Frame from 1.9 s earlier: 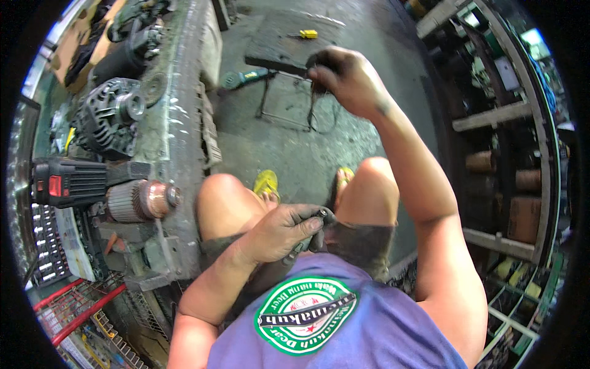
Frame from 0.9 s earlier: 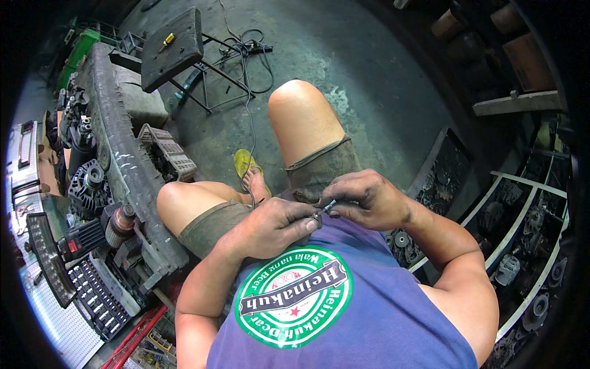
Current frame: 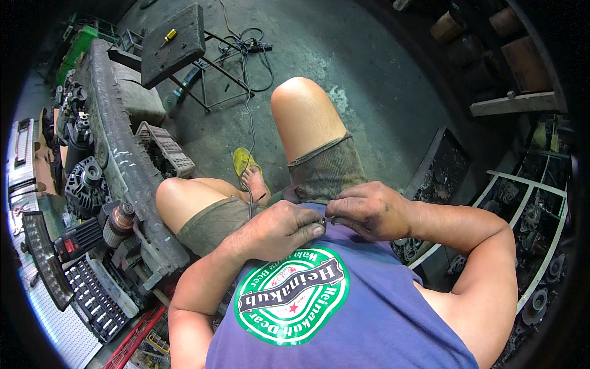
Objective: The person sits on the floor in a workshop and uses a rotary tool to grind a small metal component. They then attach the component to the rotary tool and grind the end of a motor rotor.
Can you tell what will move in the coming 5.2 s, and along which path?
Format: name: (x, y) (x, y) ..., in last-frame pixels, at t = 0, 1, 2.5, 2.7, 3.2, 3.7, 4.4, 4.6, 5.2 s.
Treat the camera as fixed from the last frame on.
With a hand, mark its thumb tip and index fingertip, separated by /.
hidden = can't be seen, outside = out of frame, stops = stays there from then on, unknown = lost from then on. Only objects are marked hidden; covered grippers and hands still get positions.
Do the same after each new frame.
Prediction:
gray corded rotary tool: hidden (320, 221) (282, 213) (283, 212) (204, 218) (190, 251) (169, 254) (171, 262) (158, 269)
small metal screwdriver bit: (330, 219) hidden (298, 196) (300, 197) (197, 99) (152, 55) stops
left hand: (323, 231)/(320, 229) (323, 230)/(317, 227) (297, 218)/(294, 201) (298, 222)/(293, 202) (201, 204)/(203, 187) (162, 240)/(181, 221) (146, 254)/(151, 226) (147, 255)/(157, 231) (133, 260)/(142, 238)
right hand: (340, 224)/(330, 214) (330, 218)/(329, 213) (306, 199)/(297, 189) (308, 200)/(297, 190) (224, 77)/(217, 76) (158, 83)/(157, 68) (178, 270)/(157, 217) (177, 279)/(154, 222) (166, 292)/(142, 228)

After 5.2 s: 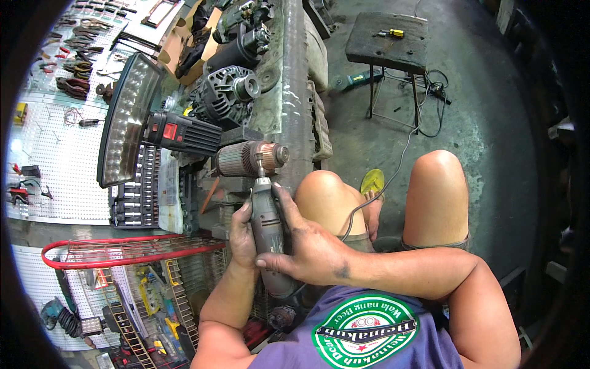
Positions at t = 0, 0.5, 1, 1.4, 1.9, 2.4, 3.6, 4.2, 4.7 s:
gray corded rotary tool: (268, 233) (271, 232) (267, 233) (268, 232) (266, 235) (268, 233) (267, 232) (268, 233) (281, 238)
left hand: (241, 203)/(269, 190) (245, 202)/(276, 190) (240, 202)/(272, 189) (241, 203)/(272, 189) (241, 203)/(270, 191) (241, 203)/(271, 190) (238, 204)/(267, 191) (241, 204)/(268, 193) (256, 207)/(286, 201)

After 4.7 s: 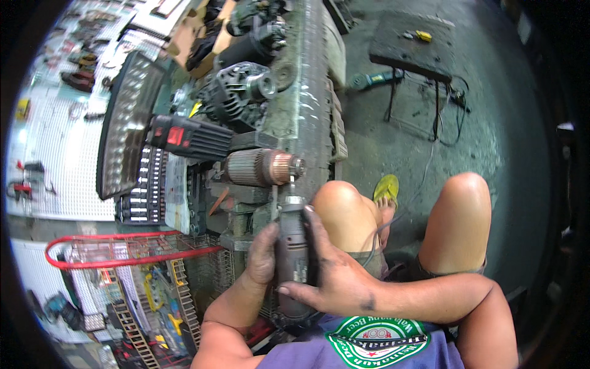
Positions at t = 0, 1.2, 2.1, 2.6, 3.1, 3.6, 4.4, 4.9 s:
gray corded rotary tool: (293, 256) (288, 251) (281, 251) (281, 249) (279, 248) (298, 242) (396, 189) (380, 198)
left hand: (268, 221)/(299, 214) (262, 217)/(297, 214) (251, 218)/(285, 210) (248, 214)/(281, 208) (245, 214)/(281, 207) (297, 254)/(294, 211) (315, 217)/(282, 166) (327, 219)/(299, 165)
right hand: (284, 290)/(313, 205) (280, 281)/(307, 203) (272, 283)/(306, 204) (271, 279)/(306, 201) (270, 278)/(302, 200) (297, 281)/(308, 203) (383, 205)/(386, 165) (372, 193)/(374, 165)

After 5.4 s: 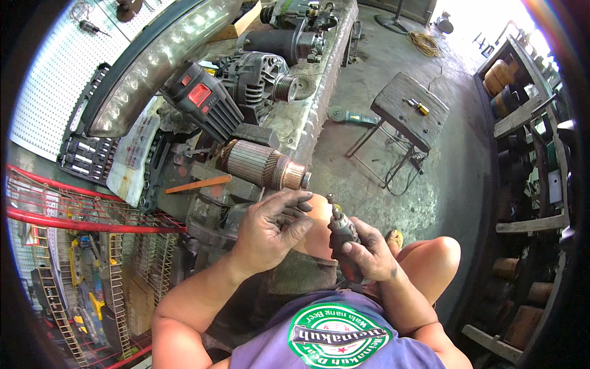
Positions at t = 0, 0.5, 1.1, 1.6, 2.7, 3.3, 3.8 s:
gray corded rotary tool: (345, 244) (337, 258) (353, 273) (357, 273) (370, 276) (326, 288) (320, 278)
left hand: (310, 223)/(307, 195) (325, 249)/(330, 230) (350, 243)/(353, 218) (363, 228)/(361, 207) (390, 230)/(387, 211) (354, 251)/(359, 254) (361, 245)/(362, 249)
right hand: (343, 245)/(333, 231) (347, 249)/(321, 232) (362, 267)/(339, 248) (367, 254)/(343, 239) (390, 253)/(353, 246) (384, 262)/(376, 237) (408, 109)/(407, 105)

